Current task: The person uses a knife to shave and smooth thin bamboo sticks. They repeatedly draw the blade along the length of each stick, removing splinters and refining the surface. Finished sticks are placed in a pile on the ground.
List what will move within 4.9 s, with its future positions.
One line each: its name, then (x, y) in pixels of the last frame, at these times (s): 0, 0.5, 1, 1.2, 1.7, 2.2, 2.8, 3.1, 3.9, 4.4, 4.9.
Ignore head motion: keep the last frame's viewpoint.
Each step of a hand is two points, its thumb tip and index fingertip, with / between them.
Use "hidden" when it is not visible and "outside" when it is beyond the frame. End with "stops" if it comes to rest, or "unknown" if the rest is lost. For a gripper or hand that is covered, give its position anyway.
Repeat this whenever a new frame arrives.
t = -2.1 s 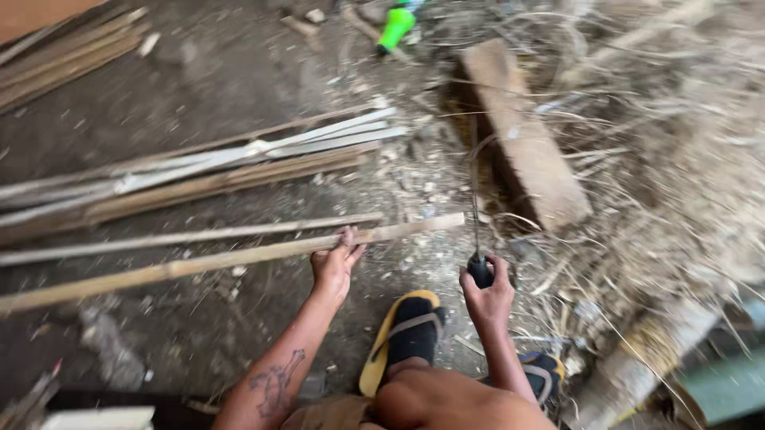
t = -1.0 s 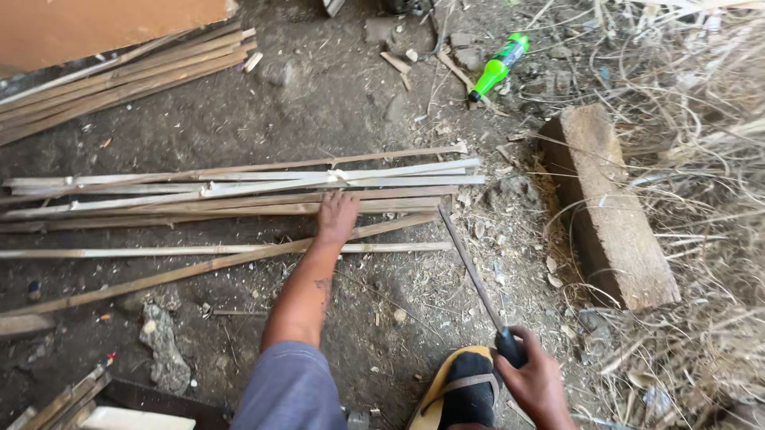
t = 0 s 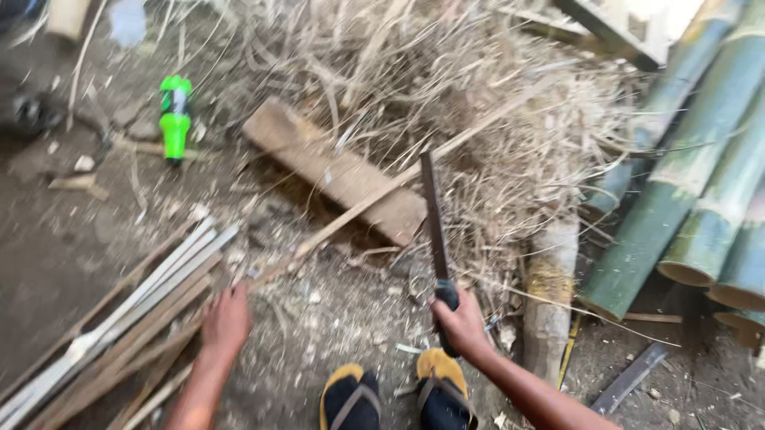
long knife with black handle: (439, 251) (432, 247) (406, 251) (415, 237) (357, 292) (371, 282) (413, 226) (391, 246) (349, 309) (397, 238) (341, 305)
thin pale bamboo stick: (329, 229) (403, 189) (393, 199) (396, 197) (397, 191) (396, 194) (382, 199) (399, 196) (390, 210) (380, 220) (365, 236)
left hand: (253, 309)/(247, 284) (329, 273)/(337, 267) (329, 253)/(323, 240) (297, 336)/(281, 323) (301, 312)/(297, 316) (287, 330)/(286, 336) (253, 356)/(250, 355) (295, 333)/(290, 332) (267, 358)/(264, 356) (307, 313)/(296, 315) (265, 339)/(260, 338)
right hand: (428, 299)/(436, 299) (423, 297)/(431, 295) (417, 302)/(440, 288) (427, 288)/(449, 279) (393, 328)/(414, 319) (415, 313)/(431, 304) (442, 282)/(446, 273) (422, 291)/(439, 273) (403, 311)/(418, 300) (418, 286)/(433, 287) (400, 317)/(411, 306)

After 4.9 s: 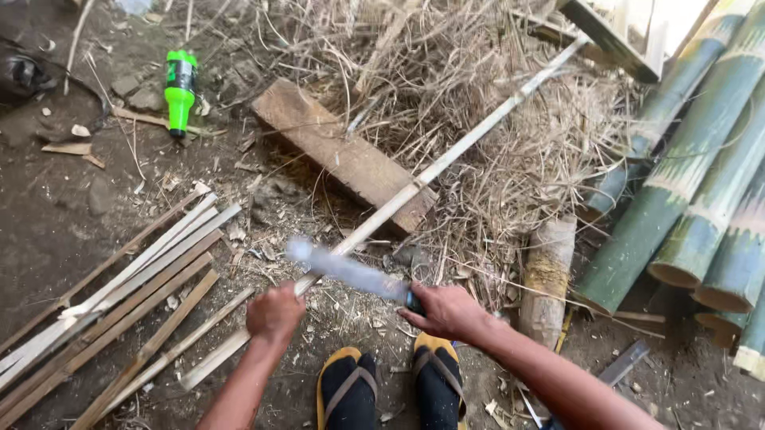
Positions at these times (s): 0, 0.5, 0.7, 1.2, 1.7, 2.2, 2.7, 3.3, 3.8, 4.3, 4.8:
long knife with black handle: (361, 276) (380, 257) (419, 210) (410, 226) (422, 226) (387, 257) (445, 204) (379, 235) (363, 277) (438, 212) (420, 217)
thin pale bamboo stick: (388, 209) (373, 221) (383, 202) (378, 221) (379, 212) (360, 231) (347, 236) (342, 245) (343, 244) (325, 270) (298, 276)
left hand: (282, 302)/(277, 301) (273, 308)/(271, 309) (275, 311)/(272, 309) (272, 320)/(268, 323) (305, 298)/(294, 301) (272, 313)/(269, 323) (304, 289)/(295, 290) (295, 302)/(288, 305) (271, 317)/(264, 318) (311, 285)/(303, 284) (263, 295)/(258, 299)
right hand: (420, 293)/(431, 283) (433, 298)/(439, 285) (445, 274)/(457, 266) (446, 274)/(458, 266) (438, 287)/(455, 285) (438, 285)/(450, 275) (453, 262)/(462, 261) (415, 287)/(425, 271) (425, 292)/(430, 271) (466, 261)/(480, 237) (443, 266)/(456, 251)

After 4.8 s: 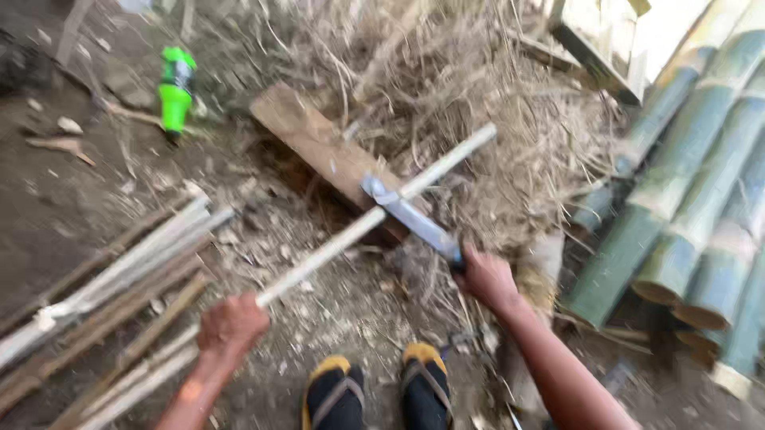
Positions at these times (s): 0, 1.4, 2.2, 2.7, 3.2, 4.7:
long knife with black handle: (418, 223) (378, 266) (499, 187) (400, 238) (362, 269) (487, 225)
thin pale bamboo stick: (293, 277) (304, 278) (272, 302) (297, 281) (302, 275) (351, 223)
left hand: (256, 295)/(250, 299) (302, 282)/(297, 286) (228, 339)/(224, 344) (286, 299)/(279, 307) (276, 313)/(265, 318) (322, 271)/(303, 260)
right hand: (439, 273)/(452, 258) (427, 291)/(439, 288) (492, 234)/(503, 245) (424, 295)/(438, 291) (415, 297)/(427, 286) (489, 238)/(482, 258)

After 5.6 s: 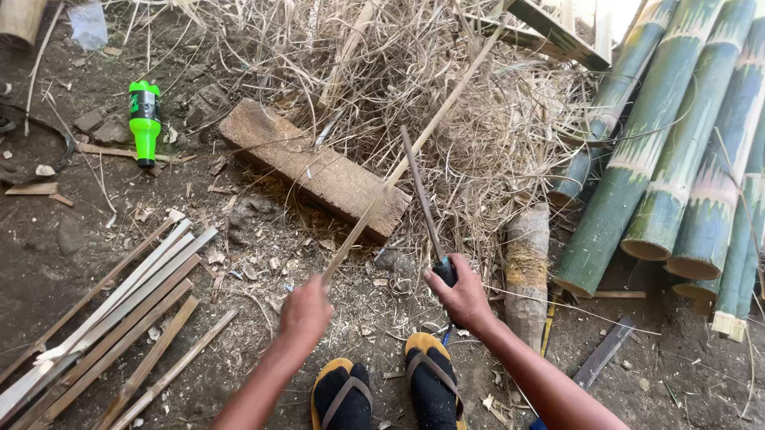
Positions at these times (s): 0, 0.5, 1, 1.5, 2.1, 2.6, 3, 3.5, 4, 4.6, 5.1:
long knife with black handle: (428, 215) (416, 223) (407, 223) (377, 250) (356, 281) (345, 302) (421, 206) (348, 304) (340, 300) (348, 283) (400, 209)
thin pale bamboo stick: (385, 191) (378, 209) (405, 191) (397, 199) (397, 201) (403, 194) (393, 199) (400, 202) (405, 190) (397, 189) (387, 192)
left hand: (322, 288)/(319, 283) (318, 305)/(322, 309) (317, 307)/(316, 309) (319, 299)/(317, 296) (292, 329)/(284, 338) (289, 335)/(280, 343) (296, 323)/(292, 326) (297, 316)/(293, 324) (312, 311)/(312, 326) (308, 305)/(311, 314) (286, 332)/(286, 338)
right hand: (428, 273)/(442, 269) (442, 267)/(460, 265) (435, 271)/(452, 273) (409, 301)/(426, 295) (413, 297)/(426, 286) (408, 305)/(418, 294) (445, 251)/(459, 254) (405, 305)/(425, 296) (400, 301)/(413, 291) (400, 297)/(419, 289) (428, 252)/(442, 254)

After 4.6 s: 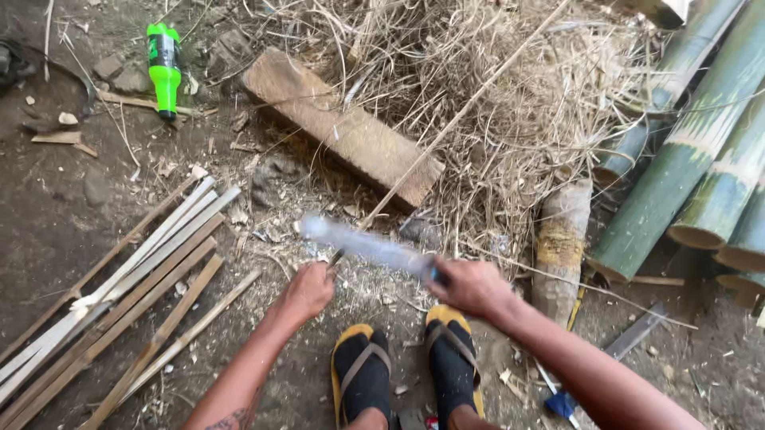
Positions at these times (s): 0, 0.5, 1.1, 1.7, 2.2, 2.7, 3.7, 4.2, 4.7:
long knife with black handle: (373, 248) (433, 173) (473, 163) (402, 215) (481, 153) (506, 131) (380, 249) (469, 154) (396, 214)
thin pale bamboo stick: (428, 152) (416, 155) (412, 167) (396, 191) (370, 221) (369, 215) (387, 202) (382, 206) (390, 198)
left hand: (329, 267)/(331, 277) (307, 292)/(306, 298) (338, 274)/(312, 240) (342, 246)/(343, 252) (290, 298)/(285, 299) (282, 312)/(278, 312) (308, 292)/(309, 305) (322, 279)/(317, 282) (325, 271)/(323, 282)
right hand: (427, 266)/(446, 259) (460, 221)/(473, 224) (491, 211)/(511, 213) (443, 242)/(464, 249) (488, 202)/(498, 212) (513, 181)/(527, 203) (433, 256)/(455, 256) (490, 197)/(507, 214) (429, 250)/(448, 253)

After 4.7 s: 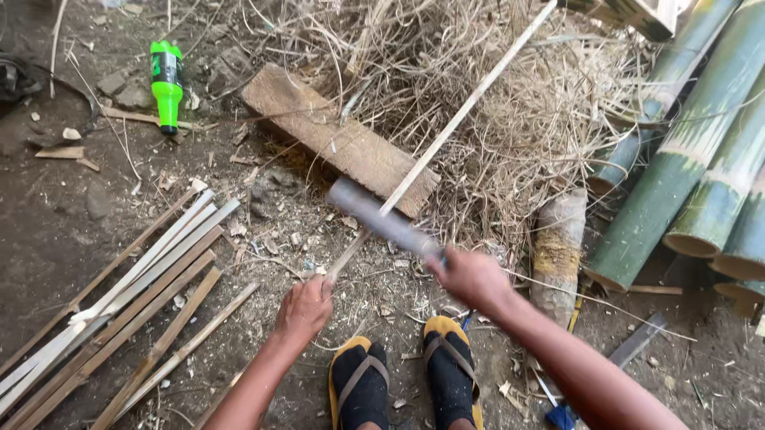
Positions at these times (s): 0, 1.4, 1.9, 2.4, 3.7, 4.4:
long knife with black handle: (390, 225) (380, 240) (448, 162) (405, 210) (428, 189) (362, 262)
thin pale bamboo stick: (385, 209) (375, 219) (342, 236) (315, 267) (304, 278) (327, 261)
left hand: (321, 282)/(319, 293) (294, 304)/(294, 305) (325, 253)/(323, 245) (314, 277)/(312, 291) (280, 300)/(282, 310) (311, 276)/(309, 289)
right hand: (422, 259)/(441, 263) (428, 252)/(450, 250) (465, 199)/(487, 214) (457, 231)/(473, 240) (458, 222)/(471, 227) (410, 275)/(432, 272)

